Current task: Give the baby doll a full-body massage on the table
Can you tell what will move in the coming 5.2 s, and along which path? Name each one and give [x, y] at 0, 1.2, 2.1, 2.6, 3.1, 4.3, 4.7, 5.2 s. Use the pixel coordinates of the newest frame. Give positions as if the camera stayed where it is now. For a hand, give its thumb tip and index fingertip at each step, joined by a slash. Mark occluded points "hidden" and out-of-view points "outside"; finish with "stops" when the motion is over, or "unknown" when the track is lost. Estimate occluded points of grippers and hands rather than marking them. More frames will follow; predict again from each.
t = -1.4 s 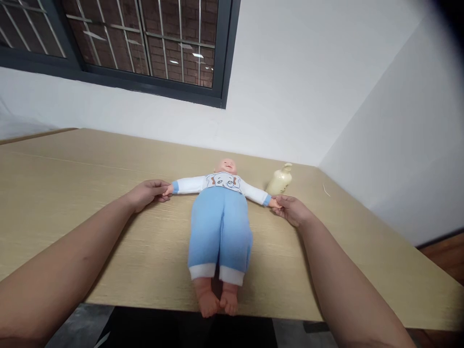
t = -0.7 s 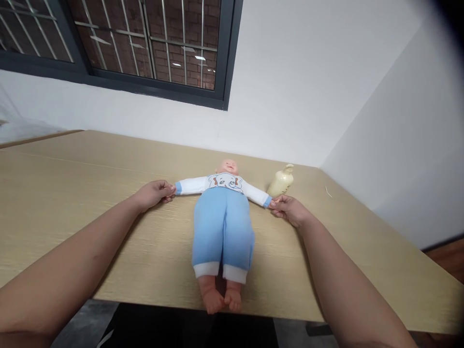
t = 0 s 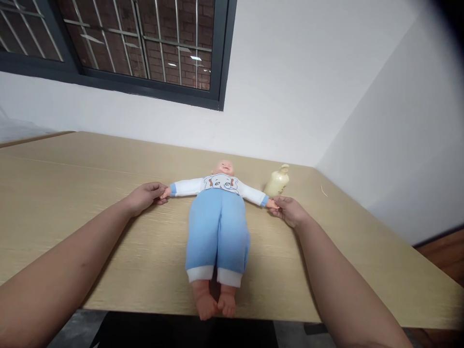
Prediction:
baby doll in blue and white outfit: [220, 213] [220, 212] [219, 211] [218, 213] [220, 213] [218, 218] [212, 226] [213, 227]
left hand: [170, 190]/[168, 194] [172, 187]/[166, 195] [173, 193]/[172, 188] [174, 192]/[173, 188] [187, 183]/[181, 174] [181, 183]/[179, 182] [196, 189]/[192, 181] [211, 206]/[216, 188]
right hand: [272, 200]/[270, 201] [272, 198]/[274, 205] [268, 208]/[270, 206] [268, 202]/[268, 200] [264, 189]/[265, 186] [257, 192]/[255, 191] unknown

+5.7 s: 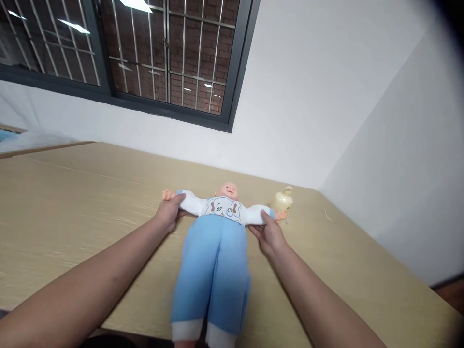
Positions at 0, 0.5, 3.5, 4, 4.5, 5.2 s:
left hand: [188, 195]/[179, 197] [200, 204]/[196, 190] [193, 198]/[196, 196] [220, 211]/[220, 206] [213, 204]/[215, 204] [197, 193]/[210, 198]
right hand: [262, 210]/[258, 209] [250, 216]/[260, 201] [267, 208]/[263, 205] [241, 217]/[241, 210] unknown

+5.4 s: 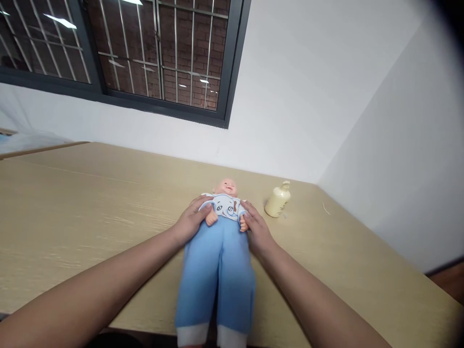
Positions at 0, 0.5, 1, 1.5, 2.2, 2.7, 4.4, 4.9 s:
left hand: [210, 204]/[215, 200] [221, 216]/[220, 205] [173, 188]/[186, 191] [208, 201]/[215, 198] [205, 200]/[212, 201] [184, 193]/[192, 195] [214, 203]/[217, 203] [184, 191]/[192, 198]

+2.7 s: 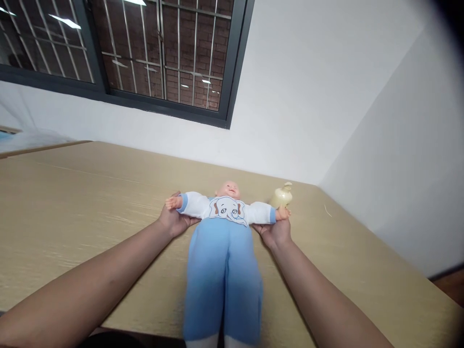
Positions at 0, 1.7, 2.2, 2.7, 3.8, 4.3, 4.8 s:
baby doll in blue and white outfit: [225, 243] [221, 244] [222, 243] [222, 243] [236, 235] [235, 232] [235, 231]
left hand: [186, 194]/[194, 196] [216, 204]/[218, 204] [185, 192]/[194, 198] [191, 219]/[197, 201] [218, 257]/[236, 235] [225, 220]/[225, 212] [221, 236]/[225, 215]
right hand: [278, 205]/[266, 204] [239, 218]/[237, 210] unknown

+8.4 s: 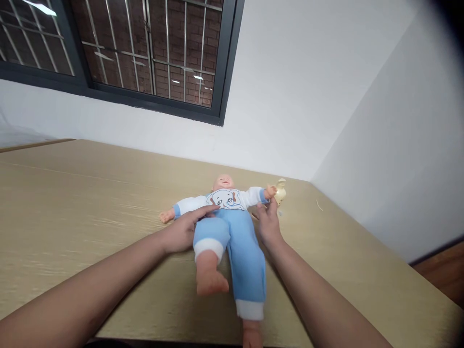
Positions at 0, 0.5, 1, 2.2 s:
right hand: [258, 204]/[265, 193] [236, 221]/[240, 200] [270, 201]/[272, 198] [255, 205]/[261, 193]

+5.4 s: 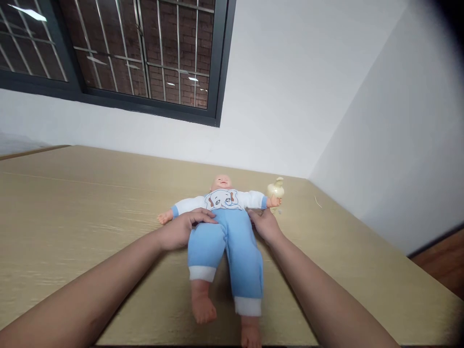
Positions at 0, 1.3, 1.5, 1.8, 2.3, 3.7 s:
baby doll in blue and white outfit: [225, 230] [211, 228] [209, 231] stops
left hand: [208, 237]/[217, 225] [182, 234]/[199, 213] [188, 211]/[189, 214] [193, 203]/[185, 213] [202, 216]/[188, 195] [204, 217]/[198, 198]
right hand: [251, 209]/[254, 205] [225, 248]/[215, 230] [221, 259]/[212, 237] [217, 282]/[203, 246] [219, 260]/[206, 240] [224, 248]/[212, 229]

